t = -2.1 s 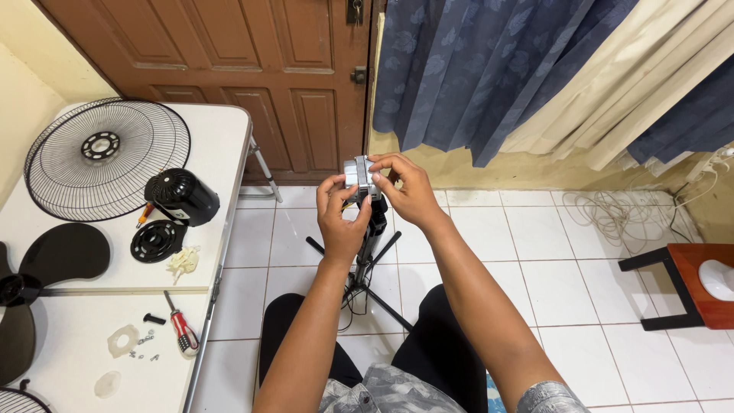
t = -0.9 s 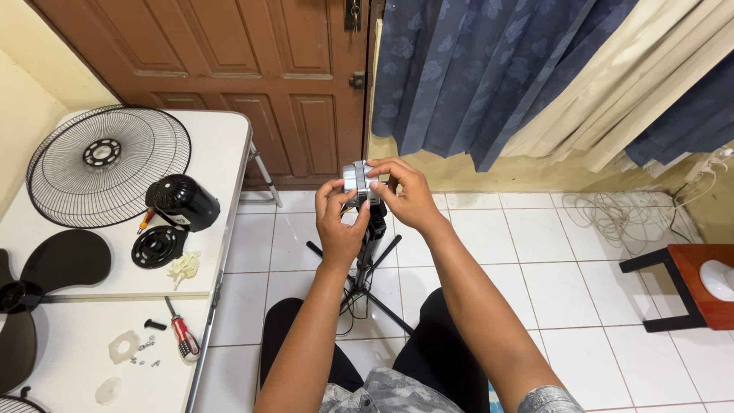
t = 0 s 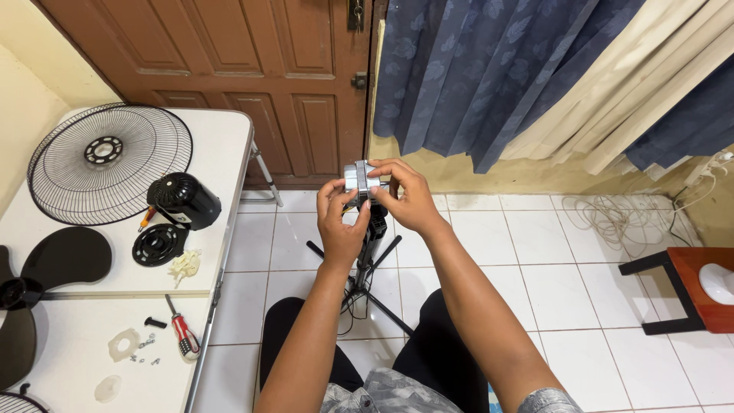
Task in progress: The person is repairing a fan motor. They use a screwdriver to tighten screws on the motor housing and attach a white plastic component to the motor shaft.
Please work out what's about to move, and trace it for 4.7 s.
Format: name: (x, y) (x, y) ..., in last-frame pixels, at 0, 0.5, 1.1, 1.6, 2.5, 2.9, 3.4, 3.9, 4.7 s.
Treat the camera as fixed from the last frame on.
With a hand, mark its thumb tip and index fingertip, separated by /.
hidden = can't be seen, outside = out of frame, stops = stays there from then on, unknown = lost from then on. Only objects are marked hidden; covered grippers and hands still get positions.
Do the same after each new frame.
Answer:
silver fan motor on black stand: (361, 180) (362, 179) (361, 179) (361, 179) (361, 176) (353, 168) (351, 168) stops
left hand: (367, 203)/(357, 193) (367, 202)/(356, 191) (365, 202)/(355, 191) (366, 202)/(357, 191) (363, 199)/(354, 186) (355, 194)/(346, 174) (349, 187)/(337, 168) (342, 190)/(332, 172) (304, 228)/(297, 210)
right hand: (372, 191)/(371, 177) (371, 196)/(373, 187) (369, 195)/(371, 188) (370, 194)/(374, 189) (370, 193)/(373, 180) (363, 186)/(362, 167) (368, 203)/(371, 193) (358, 215)/(361, 204) (317, 224)/(319, 215)

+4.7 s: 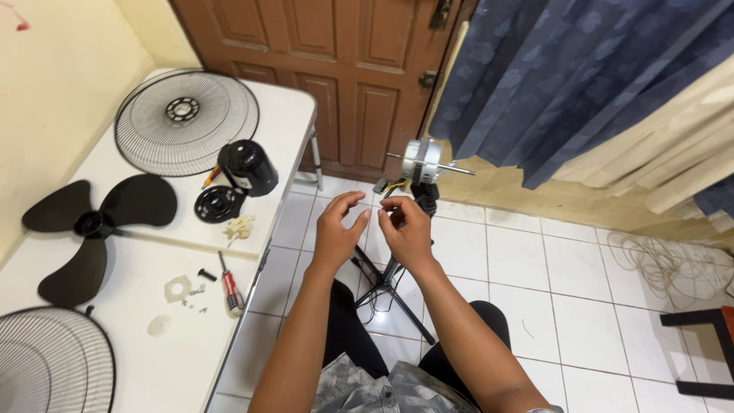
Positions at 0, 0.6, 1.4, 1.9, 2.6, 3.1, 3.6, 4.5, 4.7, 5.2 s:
silver fan motor on black stand: (422, 162) (422, 162) (422, 162) (422, 162) (422, 162) (430, 156) (435, 168) (445, 183) stops
screwdriver with red flag-patterned handle: (229, 285) (229, 285) (230, 275) (257, 262) (396, 242) (452, 238) (474, 239) (484, 228) (488, 227) (485, 232)
left hand: (367, 214)/(363, 195) (226, 283)/(226, 273) (207, 293)/(206, 282) (240, 246)/(238, 238) (374, 205)/(373, 192) (437, 161)/(435, 131) (445, 176)/(441, 153) (455, 169)/(457, 171) (457, 194)/(458, 173) (463, 196)/(460, 174)
right hand: (380, 212)/(384, 204) (262, 268)/(264, 261) (226, 276)/(243, 276) (256, 266)/(266, 261) (395, 246)/(396, 242) (452, 244)/(448, 241) (473, 245)/(468, 243) (484, 234)/(477, 231) (483, 241)/(483, 228) (480, 249)/(485, 225)

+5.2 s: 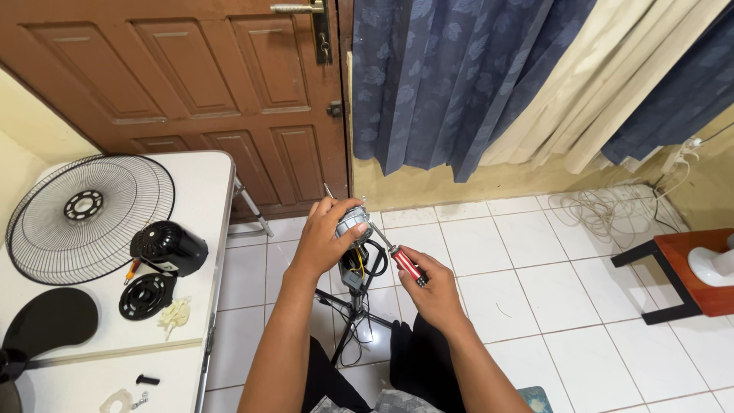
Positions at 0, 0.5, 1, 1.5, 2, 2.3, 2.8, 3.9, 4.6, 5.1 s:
silver fan motor on black stand: (350, 223) (352, 223) (352, 218) (352, 216) (343, 209) (347, 209) (347, 210) (343, 209) stops
screwdriver with red flag-patterned handle: (399, 255) (398, 254) (396, 247) (396, 241) (386, 236) (389, 235) (388, 236) (384, 234) stops
left hand: (367, 228)/(360, 205) (371, 240)/(362, 202) (370, 231)/(362, 199) (369, 227)/(358, 197) (359, 220)/(349, 190) (363, 222)/(354, 191) (364, 222)/(355, 191) (359, 221)/(351, 192) stops
right hand: (401, 271)/(400, 246) (398, 268)/(400, 242) (401, 261)/(404, 244) (407, 269)/(412, 249) (384, 259)/(403, 242) (396, 257)/(406, 241) (396, 258)/(410, 242) (391, 257)/(402, 235) (391, 250)/(399, 230) (391, 252)/(394, 229)

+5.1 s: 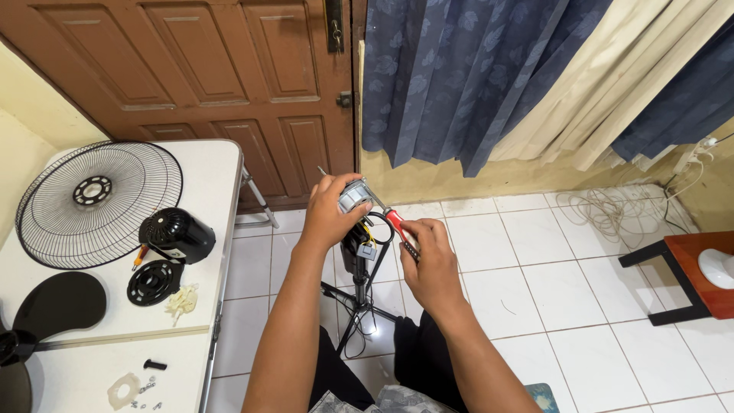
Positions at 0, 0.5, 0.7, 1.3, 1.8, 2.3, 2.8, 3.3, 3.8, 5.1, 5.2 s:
screwdriver with red flag-patterned handle: (396, 223) (392, 225) (394, 224) (391, 224) (393, 227) (390, 228) (393, 230) (395, 229) (391, 235) (384, 239) (384, 240)
left hand: (370, 209)/(360, 178) (367, 209)/(357, 178) (367, 210)/(357, 180) (368, 212)/(359, 181) (368, 214)/(359, 183) (366, 214)/(357, 183) (367, 216)/(359, 184) (368, 218)/(362, 186) (366, 221)/(361, 188) (363, 227)/(359, 191) (363, 227)/(361, 192)
right hand: (402, 244)/(405, 222) (396, 248)/(406, 223) (393, 243)/(402, 221) (391, 238)/(396, 215) (395, 242)/(398, 221) (391, 249)/(396, 219) (391, 242)/(396, 212) (393, 242)/(394, 215) (390, 244)/(387, 215) (385, 257)/(386, 224) (383, 255)/(385, 222)

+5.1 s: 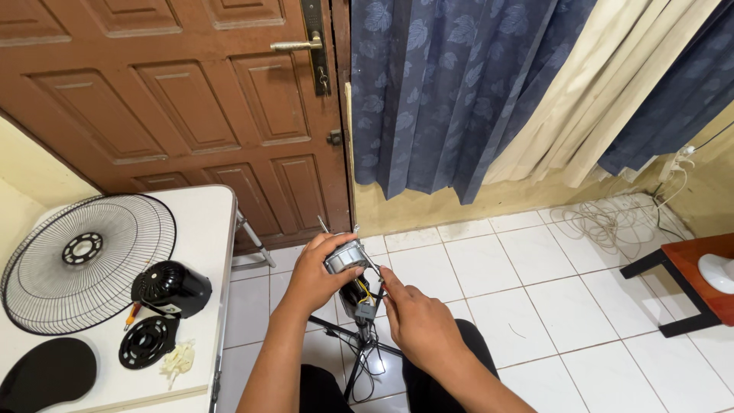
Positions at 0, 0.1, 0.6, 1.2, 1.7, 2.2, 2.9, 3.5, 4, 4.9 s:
silver fan motor on black stand: (343, 257) (344, 257) (347, 255) (348, 250) (346, 244) (344, 236) stops
screwdriver with red flag-patterned handle: (384, 283) (384, 285) (386, 278) (397, 285) (417, 295) (402, 304) (283, 350) (193, 405) (172, 392) (156, 402)
left hand: (361, 273)/(355, 236) (362, 272)/(357, 237) (363, 271)/(357, 235) (361, 265)/(355, 227) (352, 258)/(319, 224) (344, 278)/(323, 250) (241, 375)/(232, 358) outside outside outside
right hand: (386, 303)/(384, 268) (384, 301)/(384, 266) (388, 297)/(386, 264) (398, 299)/(401, 267) (417, 308)/(418, 287) (397, 313)/(398, 293) (295, 360)/(289, 338) (208, 410)/(199, 397) (189, 399)/(178, 385) outside

